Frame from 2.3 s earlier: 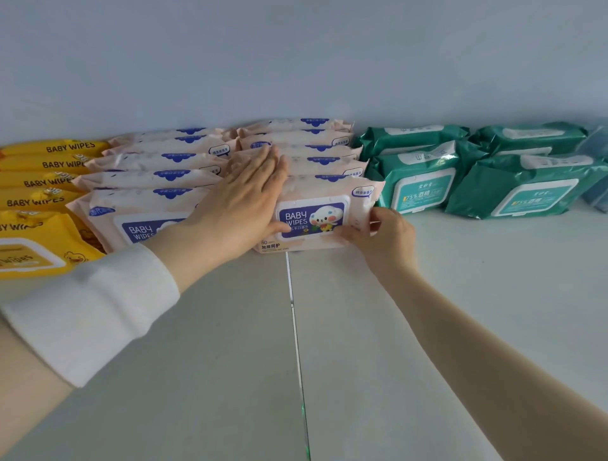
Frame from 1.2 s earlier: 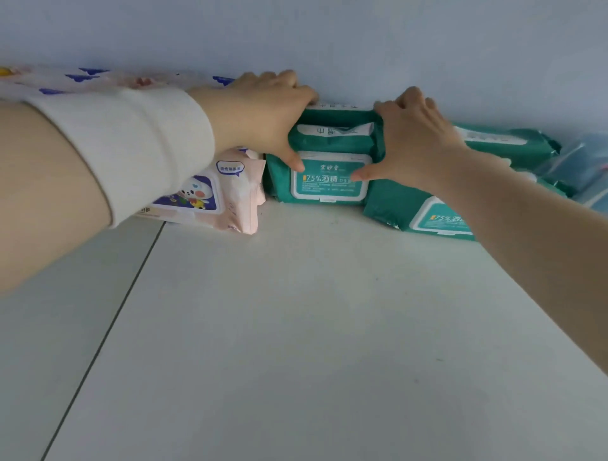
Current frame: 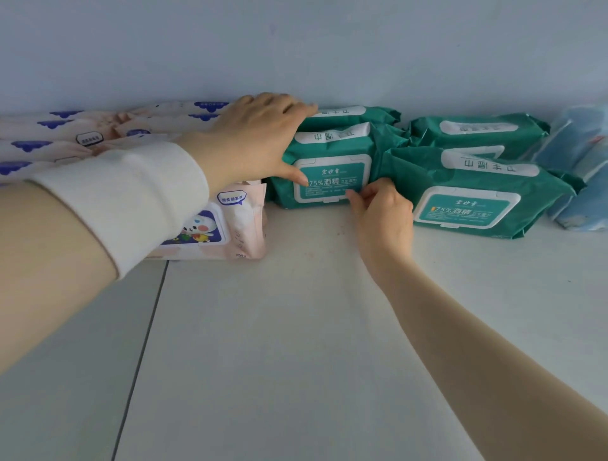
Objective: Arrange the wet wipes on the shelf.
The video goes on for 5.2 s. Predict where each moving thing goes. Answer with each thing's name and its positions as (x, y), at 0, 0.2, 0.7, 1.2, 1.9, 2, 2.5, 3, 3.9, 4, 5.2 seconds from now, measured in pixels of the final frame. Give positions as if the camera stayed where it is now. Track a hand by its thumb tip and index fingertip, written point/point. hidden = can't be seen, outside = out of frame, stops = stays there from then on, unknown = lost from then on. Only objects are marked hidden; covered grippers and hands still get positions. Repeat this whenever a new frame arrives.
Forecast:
green wet wipes pack: (475, 194) (475, 194) (475, 194) (473, 173) (461, 158) (459, 157) (470, 162) (519, 168) stops
light blue wipes pack: (588, 198) (588, 198) (588, 198) (588, 198) (588, 198) (588, 198) (588, 198) (588, 198) outside outside outside
left hand: (303, 180)/(310, 102) (299, 172)/(312, 108) (385, 192)/(389, 106) (458, 184)/(472, 117) (447, 166)/(455, 110) (443, 164)/(453, 109) (457, 174)/(472, 97) (556, 233)/(521, 207) (581, 180)/outside (596, 181)/outside outside
right hand: (352, 185)/(363, 191) (352, 180)/(363, 191) (457, 237)/(481, 239) (482, 198)/(511, 201) (475, 174)/(492, 177) (472, 177)/(488, 178) (480, 201)/(491, 196) outside outside outside outside

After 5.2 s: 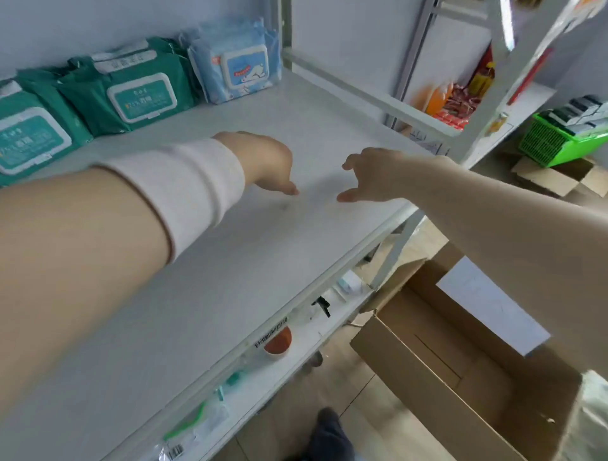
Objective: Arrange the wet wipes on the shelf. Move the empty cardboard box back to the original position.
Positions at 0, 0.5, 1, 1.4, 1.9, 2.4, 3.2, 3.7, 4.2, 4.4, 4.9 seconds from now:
empty cardboard box with paper label: (470, 361) (470, 361) (470, 361) (470, 361) (463, 344) (481, 346) outside outside outside hidden hidden
left hand: (297, 185)/(278, 164) (551, 289)/(507, 248) (552, 333)/(521, 306) (454, 310)/(438, 290) (398, 290)/(387, 285) (409, 278)/(400, 281) (488, 319)/(464, 332) outside unknown
right hand: (335, 196)/(349, 170) outside outside (579, 429)/(593, 432) (552, 409)/(559, 424) (593, 426)/(593, 441) outside outside outside outside outside

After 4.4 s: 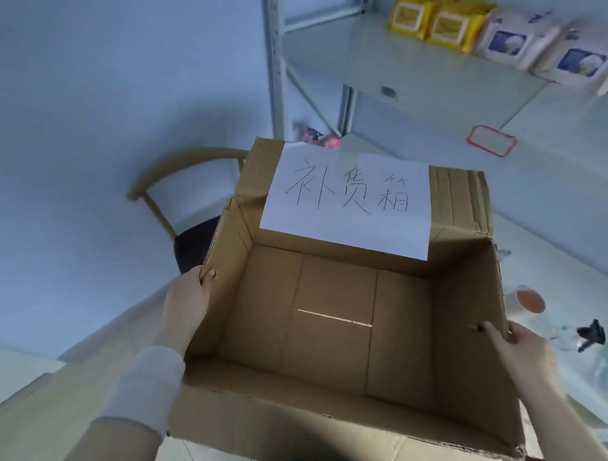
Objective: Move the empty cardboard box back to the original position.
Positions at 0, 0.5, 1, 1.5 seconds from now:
empty cardboard box with paper label: (337, 312) (268, 237) (240, 227) (235, 229)
left hand: (208, 267)/(210, 281) (141, 255)/(145, 267) (144, 248)/(150, 257) (157, 254)/(162, 260)
right hand: (486, 324)/(489, 342) (352, 183)/(355, 193) (302, 178)/(305, 186) (290, 185)/(294, 189)

